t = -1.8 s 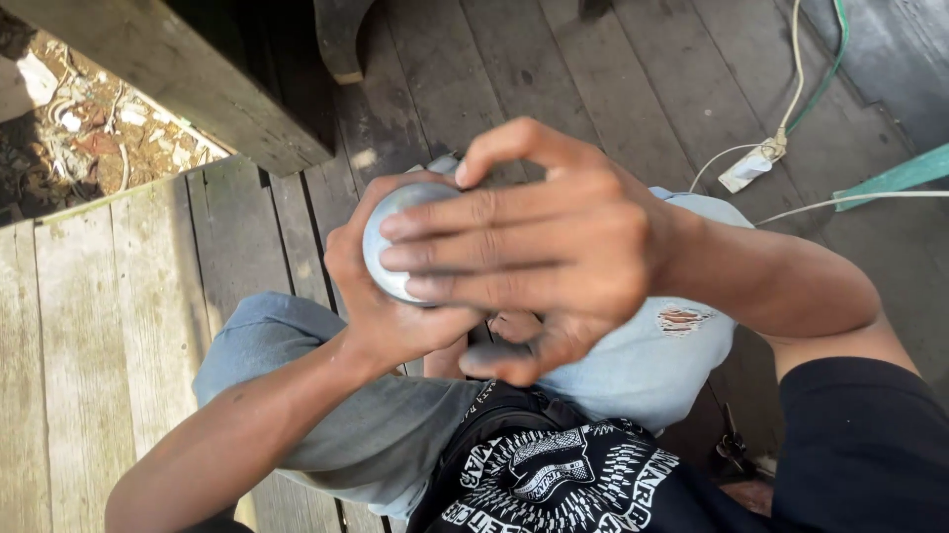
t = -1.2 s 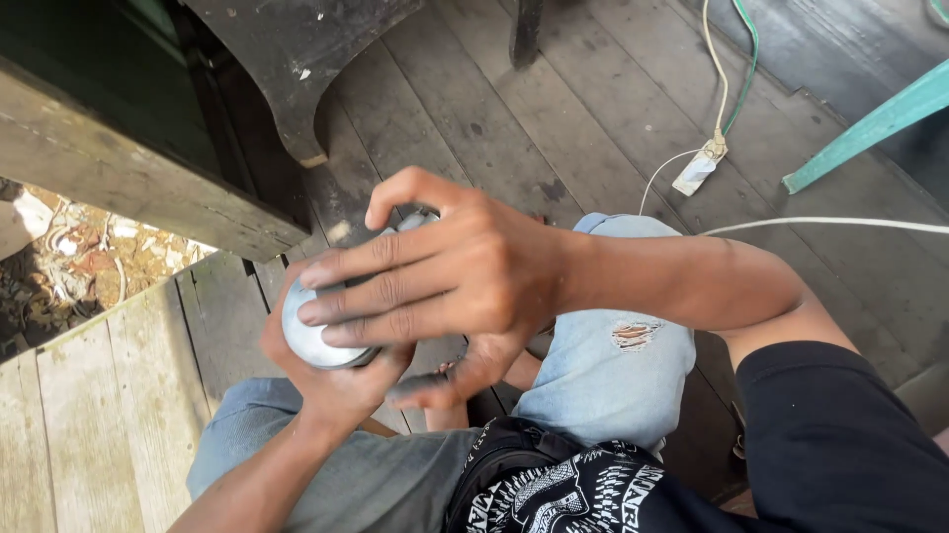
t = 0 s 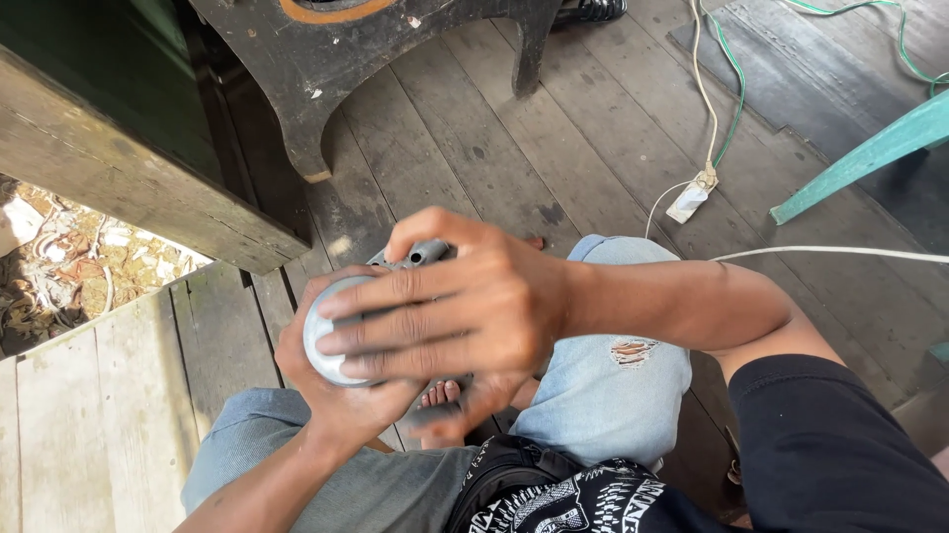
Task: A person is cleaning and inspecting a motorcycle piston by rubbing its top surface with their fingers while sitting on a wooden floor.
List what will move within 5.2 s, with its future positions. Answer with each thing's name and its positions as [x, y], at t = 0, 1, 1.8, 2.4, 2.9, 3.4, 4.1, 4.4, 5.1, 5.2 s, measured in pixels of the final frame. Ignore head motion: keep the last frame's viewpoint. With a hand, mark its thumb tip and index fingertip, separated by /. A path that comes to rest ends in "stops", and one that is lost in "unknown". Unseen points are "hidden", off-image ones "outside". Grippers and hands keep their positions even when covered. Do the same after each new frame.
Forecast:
silver dome-topped metal piston: [353, 330] [349, 332] [360, 333] [379, 365] [382, 370] [373, 369] stops
left hand: [429, 336]/[378, 277] [420, 347]/[369, 273] [429, 360]/[368, 277] [441, 394]/[386, 305] [440, 406]/[390, 312] [445, 386]/[383, 308] [440, 399]/[381, 308] [441, 401]/[383, 307] [438, 394]/[378, 306] [445, 389]/[382, 310]
right hand: [401, 416]/[351, 368] [403, 441]/[353, 374] [400, 425]/[360, 379] [418, 446]/[377, 382] [432, 470]/[382, 411] [429, 475]/[382, 420] [436, 470]/[386, 406] [448, 471]/[400, 408] [433, 474]/[383, 402] [435, 486]/[386, 416]

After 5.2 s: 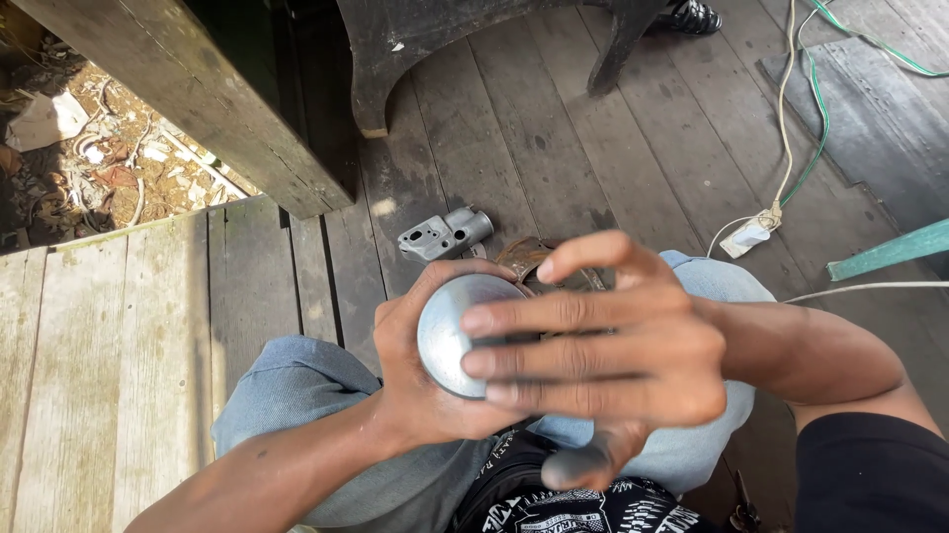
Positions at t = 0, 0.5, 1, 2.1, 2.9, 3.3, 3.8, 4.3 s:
right hand: [548, 463]/[494, 383] [546, 463]/[491, 381] [552, 465]/[493, 386] [548, 446]/[499, 373] [543, 446]/[500, 369] [553, 463]/[493, 371] [547, 440]/[494, 354] [544, 425]/[494, 348]

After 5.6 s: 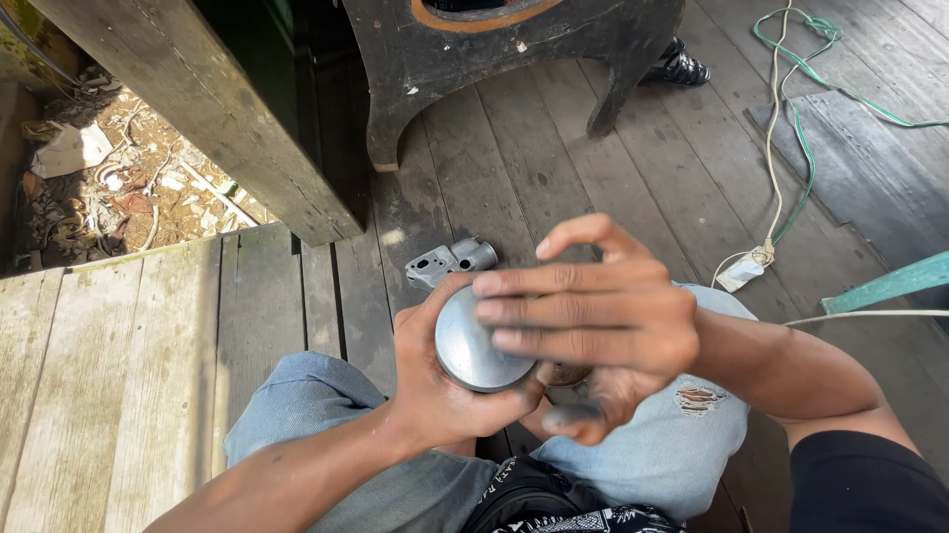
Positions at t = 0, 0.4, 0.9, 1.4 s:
silver dome-topped metal piston: [488, 336] [487, 339] [490, 339] [525, 370]
left hand: [534, 379]/[507, 288] [531, 386]/[508, 289] [542, 383]/[512, 286] [564, 414]/[548, 313]
right hand: [544, 431]/[498, 356] [543, 444]/[498, 367] [550, 420]/[512, 367] [566, 451]/[526, 406]

